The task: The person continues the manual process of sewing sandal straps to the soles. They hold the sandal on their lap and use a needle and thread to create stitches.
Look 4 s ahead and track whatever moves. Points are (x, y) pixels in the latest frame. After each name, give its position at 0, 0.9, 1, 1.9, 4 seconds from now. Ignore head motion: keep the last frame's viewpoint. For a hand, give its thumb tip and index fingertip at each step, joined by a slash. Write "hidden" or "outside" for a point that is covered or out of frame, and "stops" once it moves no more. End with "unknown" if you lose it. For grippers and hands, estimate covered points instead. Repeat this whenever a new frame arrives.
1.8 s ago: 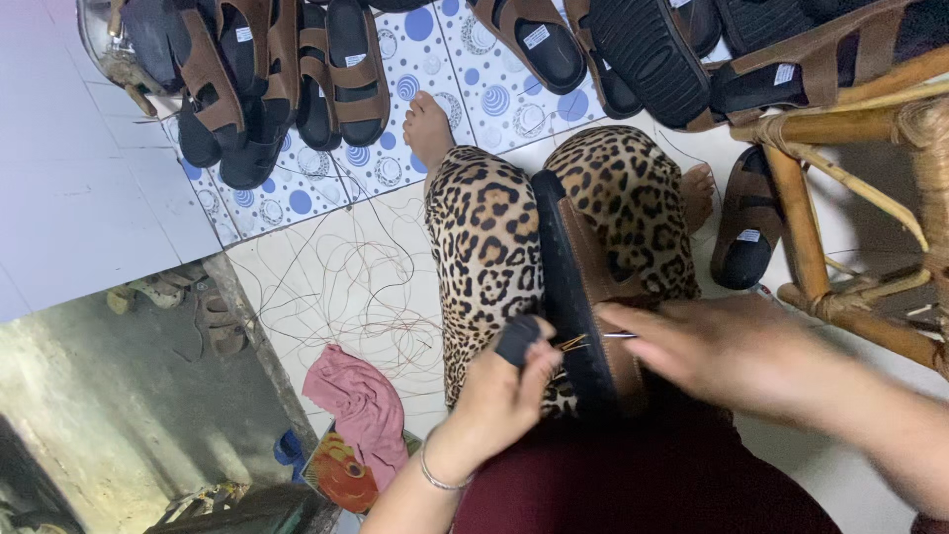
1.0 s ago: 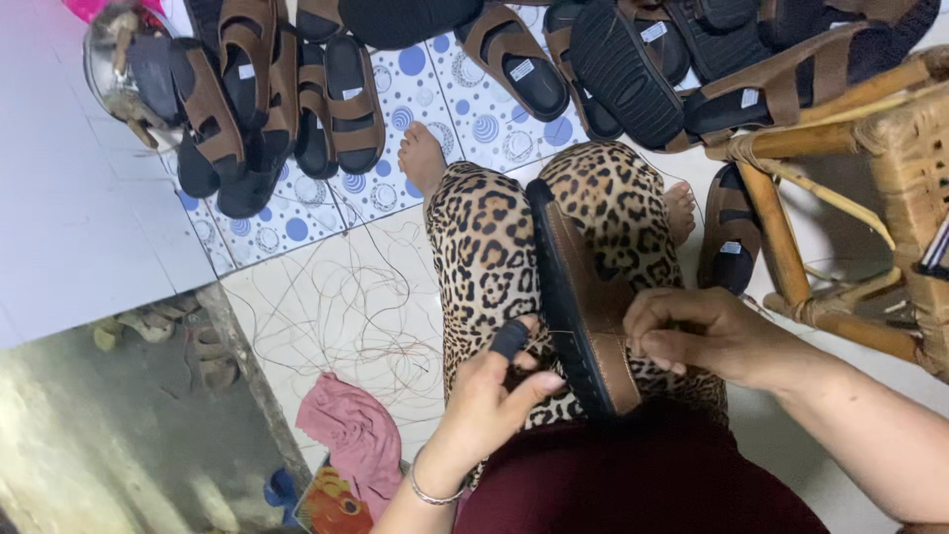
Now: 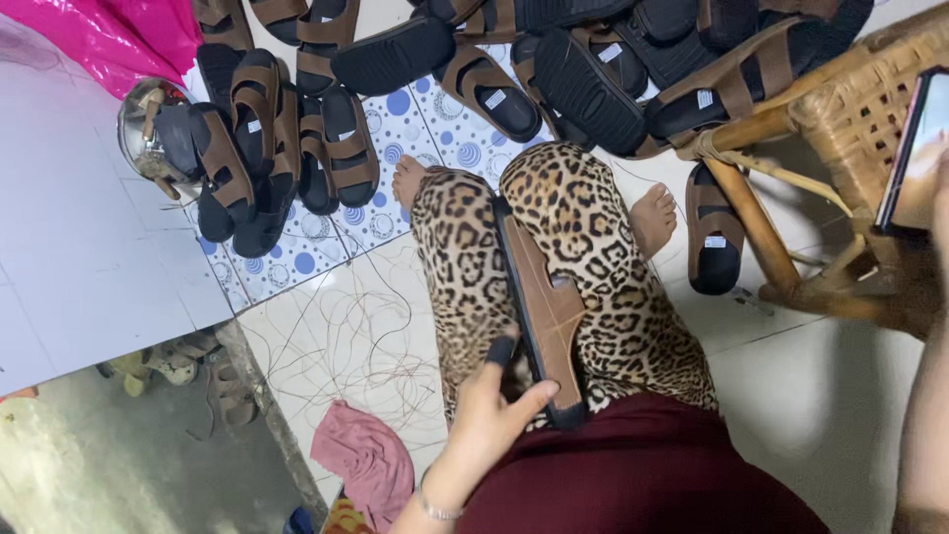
brown sandal with black sole: (540, 311) (535, 294) (535, 294) (535, 298) (533, 276)
brown sewing thread: (560, 326) (542, 299) (542, 304) (522, 328) hidden
left hand: (552, 395)/(512, 335) (361, 277)/(375, 279) (371, 289)/(389, 294) (542, 373)/(508, 281) (490, 306)/(494, 295)
right hand: (945, 160)/(919, 140) (576, 277)/(584, 307) (615, 277)/(602, 297) (612, 346)/(556, 322) (582, 323)/(549, 298)

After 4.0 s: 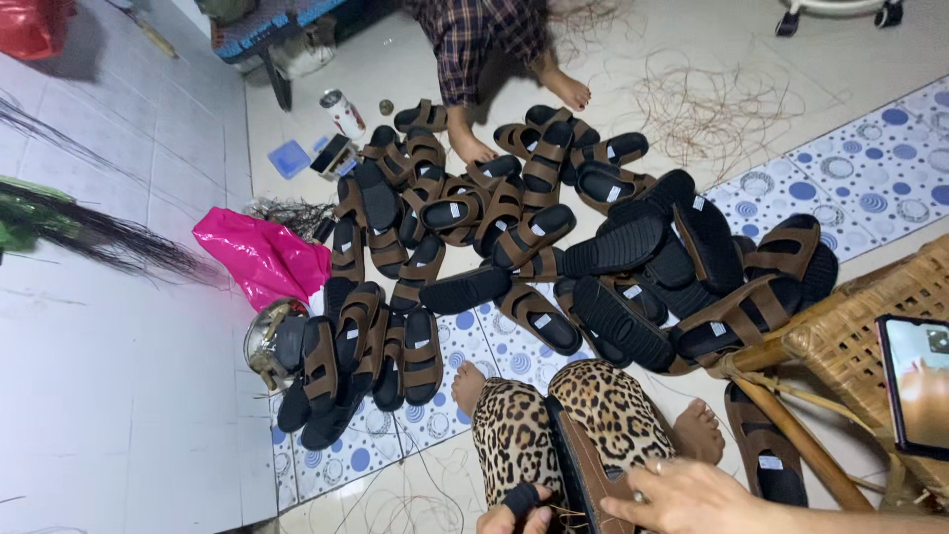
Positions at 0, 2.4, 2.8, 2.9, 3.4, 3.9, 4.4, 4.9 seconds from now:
sewing awl needle: hidden hidden hidden hidden hidden (657, 461) (654, 467) (634, 467)
right hand: outside/(604, 505) (617, 481)/(619, 500) (601, 480)/(599, 494) (610, 463)/(621, 492) (707, 420)/(703, 372) (649, 472)/(628, 440) (642, 478)/(619, 451) (640, 484)/(616, 455)

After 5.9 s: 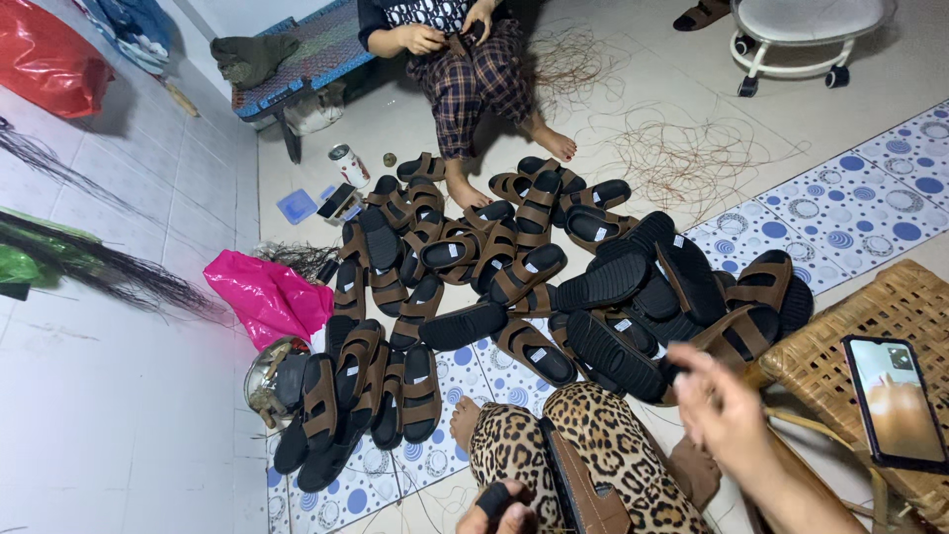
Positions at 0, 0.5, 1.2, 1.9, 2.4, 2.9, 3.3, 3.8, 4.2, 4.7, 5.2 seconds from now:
brown sandal with black sole: (586, 487) (586, 487) (586, 487) (586, 487) (586, 487) (586, 487) (586, 487) (567, 501) (564, 460) (563, 449) (559, 457)
sewing awl needle: (709, 395) (557, 391) (602, 390) (643, 390) (652, 411) (647, 419) (642, 421) (623, 473) (607, 518) (613, 521) (599, 524)
left hand: (524, 507)/(525, 493) (526, 510)/(528, 497) (485, 494)/(469, 469) (439, 491)/(432, 469) (475, 493)/(479, 474) (486, 495)/(491, 478) (488, 495)/(493, 477) outside/(537, 511) outside/(550, 486) outside/(557, 479) outside
right hand: (682, 391)/(672, 355) (530, 397)/(510, 364) (549, 469)/(541, 468) (611, 395)/(615, 327) (621, 418)/(610, 364) (619, 428)/(600, 384) (616, 432)/(596, 393) (653, 490)/(624, 468) (637, 532)/(597, 513) outside/(601, 531) outside/(585, 510)

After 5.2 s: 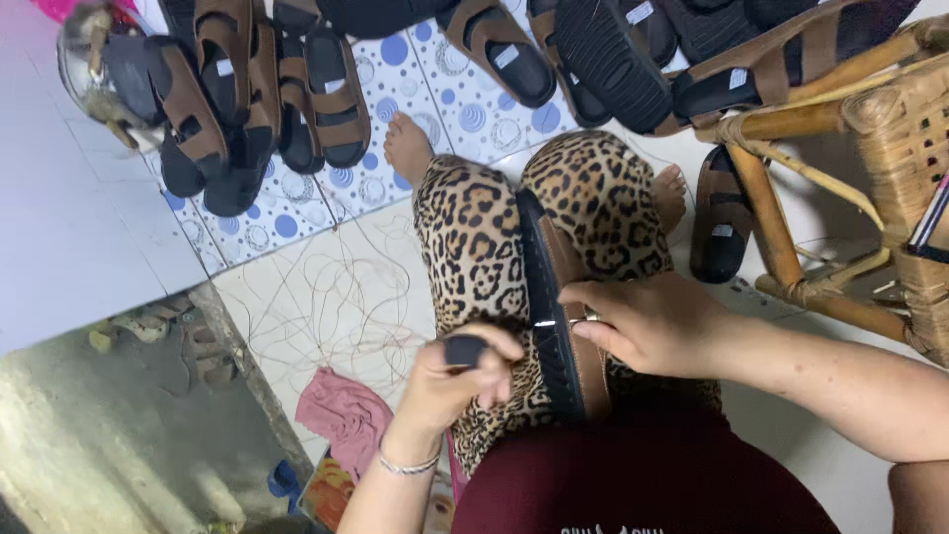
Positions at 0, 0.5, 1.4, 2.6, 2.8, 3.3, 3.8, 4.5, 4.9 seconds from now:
brown sandal with black sole: (564, 306) (552, 310) (572, 327) (566, 320) (568, 326) (559, 313) stops
sewing awl needle: (575, 319) (588, 316) (636, 322) (642, 277) (643, 269) (635, 300) (628, 332) hidden hidden
brown sewing thread: (531, 329) (549, 332) (582, 321) (557, 338) (575, 314) (548, 338) (567, 329) (538, 323) (539, 336)
left hand: (501, 372)/(499, 369) (525, 339)/(527, 301) (592, 394)/(529, 297) (591, 383)/(536, 290) (597, 388)/(534, 293) (584, 384)/(535, 292) (596, 389)/(535, 292) (497, 376)/(492, 383) (480, 364)/(463, 335)
right hand: (586, 335)/(560, 301) (618, 342)/(567, 303) (625, 343)/(614, 314) (569, 360)/(580, 338) (596, 296)/(609, 281) (567, 382)/(595, 347) (629, 353)/(611, 343) (922, 275)/(895, 248) (690, 326)/(635, 297)

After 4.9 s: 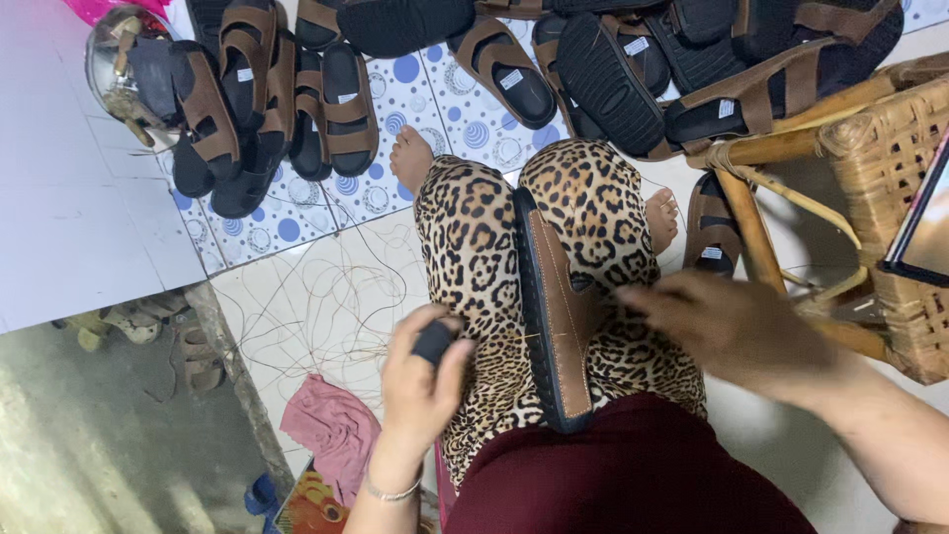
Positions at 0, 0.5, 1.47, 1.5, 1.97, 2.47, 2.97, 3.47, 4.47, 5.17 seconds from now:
sewing awl needle: hidden (580, 326) (571, 325) (572, 323) (612, 311) (664, 296) hidden hidden hidden (581, 314)
brown sewing thread: (534, 332) (533, 338) (531, 339) (535, 340) (561, 323) (591, 320) (611, 288) (569, 326) (563, 323) hidden
left hand: (476, 355)/(461, 328) (559, 375)/(528, 275) (533, 361)/(513, 361) (528, 367)/(513, 372) (519, 336)/(516, 321) (581, 353)/(565, 366) (575, 358)/(565, 358) (511, 370)/(515, 361) (353, 248)/(359, 270) (554, 365)/(530, 272)
right hand: (678, 330)/(627, 301) (613, 342)/(575, 329) (581, 345)/(558, 305) (580, 348)/(560, 304) (661, 330)/(616, 293) (630, 315)/(637, 316) (605, 317)/(580, 330) (915, 95)/(903, 112) (699, 234)/(691, 195) (617, 338)/(573, 315)

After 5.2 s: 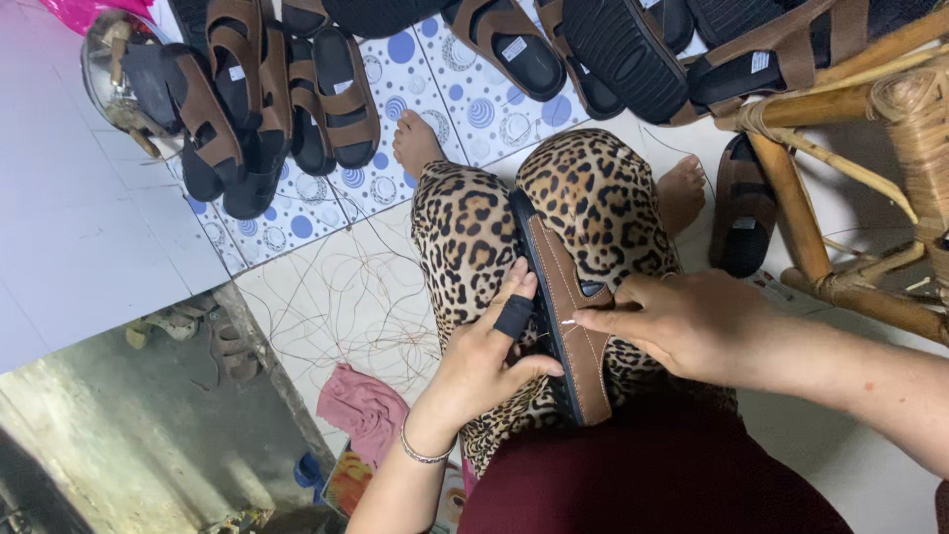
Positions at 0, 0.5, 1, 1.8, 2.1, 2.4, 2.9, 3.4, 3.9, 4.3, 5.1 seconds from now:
sewing awl needle: (590, 317) (586, 319) (581, 320) (650, 302) hidden hidden hidden hidden (605, 303) (603, 305) (582, 317)
brown sewing thread: hidden hidden (538, 330) (590, 313) (578, 339) (538, 324) (541, 320) (539, 323) (536, 325) (536, 325) (556, 328)
left hand: (563, 376)/(531, 281) (568, 365)/(535, 278) (524, 340)/(533, 324) (580, 352)/(555, 364) (582, 438)/(580, 421) (496, 349)/(511, 325) (476, 305)/(487, 313) (357, 253)/(374, 272) (563, 376)/(529, 273) (570, 366)/(530, 274) (549, 338)/(543, 330)
right hand: (631, 342)/(582, 320) (600, 337)/(575, 316) (586, 339)/(570, 302) (604, 318)/(605, 319) (606, 344)/(591, 360) (675, 201)/(690, 231) (644, 371)/(638, 348) (654, 247)/(665, 283) (620, 335)/(578, 312) (660, 331)/(574, 307) (605, 327)/(575, 300)

